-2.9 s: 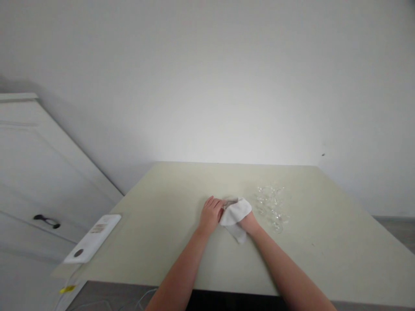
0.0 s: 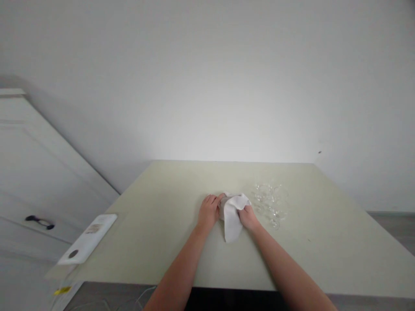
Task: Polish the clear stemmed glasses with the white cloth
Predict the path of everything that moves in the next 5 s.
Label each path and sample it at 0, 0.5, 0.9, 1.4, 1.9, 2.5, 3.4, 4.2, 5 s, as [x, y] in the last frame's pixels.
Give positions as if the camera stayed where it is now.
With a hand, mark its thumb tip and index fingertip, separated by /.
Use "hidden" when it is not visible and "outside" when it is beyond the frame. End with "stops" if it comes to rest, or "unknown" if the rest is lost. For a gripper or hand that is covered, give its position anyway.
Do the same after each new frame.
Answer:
white cloth: [233, 213] [236, 217] [235, 217] [237, 217] [236, 217] [234, 217] [232, 222] stops
left hand: [217, 205]/[224, 196] [221, 209]/[230, 201] [220, 208]/[229, 200] [221, 208]/[229, 200] [222, 203]/[220, 196] [229, 208]/[226, 199] [222, 203]/[222, 195] [219, 202]/[223, 196] [223, 204]/[222, 197]
right hand: [233, 204]/[228, 201] [229, 209]/[225, 210] stops

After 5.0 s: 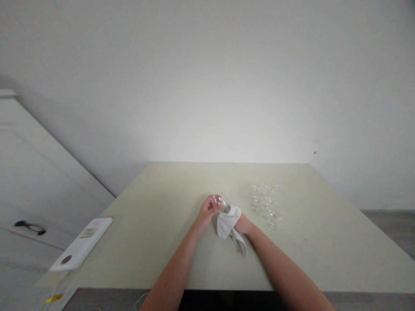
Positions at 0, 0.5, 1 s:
clear stemmed glass: [220, 204] [220, 200] [214, 197]
left hand: [221, 205]/[219, 198] [221, 203]/[218, 193] [218, 203]/[210, 188]
right hand: [222, 217]/[219, 222] [224, 211]/[220, 214] [226, 207]/[222, 204]

